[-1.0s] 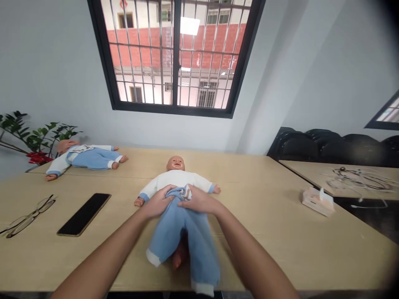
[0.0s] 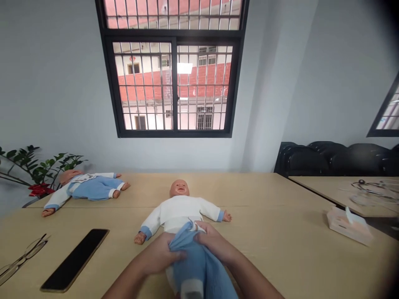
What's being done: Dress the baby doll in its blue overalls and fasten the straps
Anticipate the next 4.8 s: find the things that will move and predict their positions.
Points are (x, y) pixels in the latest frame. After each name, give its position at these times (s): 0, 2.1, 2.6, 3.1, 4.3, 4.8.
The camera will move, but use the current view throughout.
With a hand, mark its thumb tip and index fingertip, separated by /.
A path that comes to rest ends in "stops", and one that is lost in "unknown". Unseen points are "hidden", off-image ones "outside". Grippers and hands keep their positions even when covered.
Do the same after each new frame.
blue doll overalls: (196, 262) (195, 264) (197, 272) (182, 246) (183, 245) (190, 226)
baby doll in white top: (181, 217) (182, 208) (183, 207) stops
left hand: (186, 257)/(193, 242) (178, 280)/(191, 264) (181, 286)/(195, 274) (167, 237)/(171, 217) (168, 233)/(170, 220) (168, 231)/(169, 221)
right hand: (190, 239)/(184, 231) (172, 218)/(175, 218) (166, 224)/(171, 223) (174, 221)/(173, 215) (170, 216)/(168, 214) (196, 201)/(195, 200)

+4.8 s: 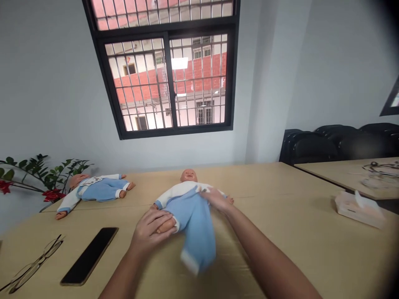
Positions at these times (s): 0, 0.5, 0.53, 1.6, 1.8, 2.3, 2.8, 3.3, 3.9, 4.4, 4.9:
blue doll overalls: (193, 220) (198, 223) (199, 223) (201, 229) (202, 228) (204, 238) (196, 241) (188, 232) (186, 231) (187, 228) (195, 238)
baby doll in white top: (189, 201) (190, 206) (190, 206) (191, 208) (192, 208) (191, 209) stops
left hand: (172, 226)/(172, 216) (186, 257)/(192, 250) (186, 258)/(192, 251) (185, 281)/(193, 267) (189, 282)/(188, 271) (201, 231)/(196, 201) (187, 214)/(188, 207) (184, 215)/(186, 212) (186, 223)/(188, 219) (187, 212)/(186, 207) (190, 241)/(196, 237)
right hand: (198, 196)/(197, 195) (200, 200)/(196, 192) (199, 200)/(196, 193) (196, 214)/(195, 210) (195, 212)/(196, 212) (192, 220)/(195, 221) (193, 230)/(198, 226) (191, 229)/(190, 224) (189, 219)/(187, 221) (202, 224)/(216, 239) (209, 208)/(206, 215)

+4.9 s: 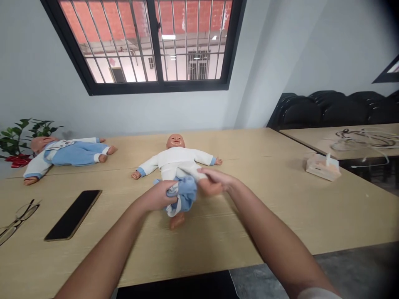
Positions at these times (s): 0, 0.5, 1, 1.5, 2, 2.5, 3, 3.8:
blue doll overalls: (182, 195) (187, 204) (186, 189) (185, 186) (184, 188) (185, 187) (185, 186) (181, 182)
left hand: (177, 197)/(183, 194) (176, 200)/(184, 198) (178, 186)/(184, 188) (183, 195)/(186, 178) (181, 187)/(188, 182) (181, 192)/(186, 180) (179, 187)/(178, 172) (210, 214)/(212, 206)
right hand: (197, 168)/(194, 174) (188, 168)/(192, 157) (184, 175)/(192, 166) unknown

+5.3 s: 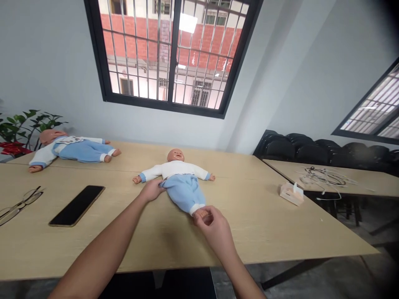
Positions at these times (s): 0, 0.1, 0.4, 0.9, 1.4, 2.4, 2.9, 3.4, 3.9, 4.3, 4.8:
blue doll overalls: hidden (183, 192) (181, 196) (180, 198) (175, 197) (173, 205) (174, 205) (176, 205) (178, 205) (178, 205) (176, 202)
baby doll in white top: (178, 180) (179, 182) (178, 186) (178, 187) (176, 186) (176, 194) stops
right hand: (199, 215)/(200, 212) (203, 229)/(204, 226) (193, 248)/(196, 242) (164, 251)/(168, 245) (189, 197)/(187, 196) (203, 189)/(201, 187) (199, 196)/(200, 198) unknown

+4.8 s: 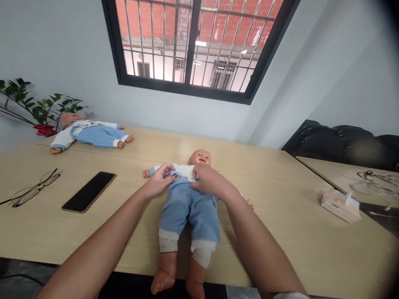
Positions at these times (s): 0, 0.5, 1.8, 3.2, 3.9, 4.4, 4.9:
left hand: (178, 175)/(174, 171) (175, 173)/(175, 166) (177, 177)/(180, 177) (174, 178)/(172, 183) (173, 181)/(173, 179) (169, 170)/(169, 166) (170, 170)/(168, 166)
right hand: (190, 186)/(192, 177) (195, 182)/(193, 177) (193, 179)/(184, 175) (180, 165)/(176, 170) (162, 170)/(159, 164) (187, 173)/(176, 168) (172, 168)/(175, 173)

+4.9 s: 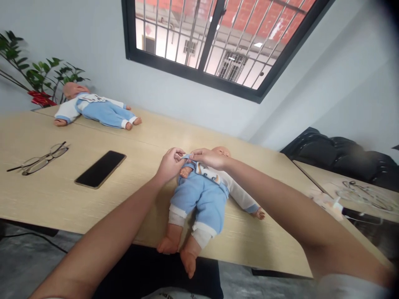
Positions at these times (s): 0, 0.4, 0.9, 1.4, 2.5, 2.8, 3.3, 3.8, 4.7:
blue doll overalls: (201, 193) (201, 192) (201, 192) (200, 194) (201, 196) (209, 204) (214, 204) (205, 201) (213, 206)
baby doll in white top: (205, 183) (205, 181) (207, 181) (205, 183) (223, 191) stops
left hand: (185, 158)/(183, 154) (192, 167)/(190, 157) (182, 161)/(188, 156) (173, 151)/(175, 152) (176, 159)/(171, 152) (234, 187)/(234, 182) (235, 180)/(224, 178) (222, 187)/(220, 179) (232, 184)/(232, 180)
right hand: (190, 157)/(191, 162) (190, 150)/(199, 156) (198, 150)/(202, 154) (213, 154)/(216, 163) (234, 190)/(234, 187) (231, 193)/(232, 192) (237, 191)/(232, 193) (227, 197)/(229, 197) (237, 191)/(236, 188)

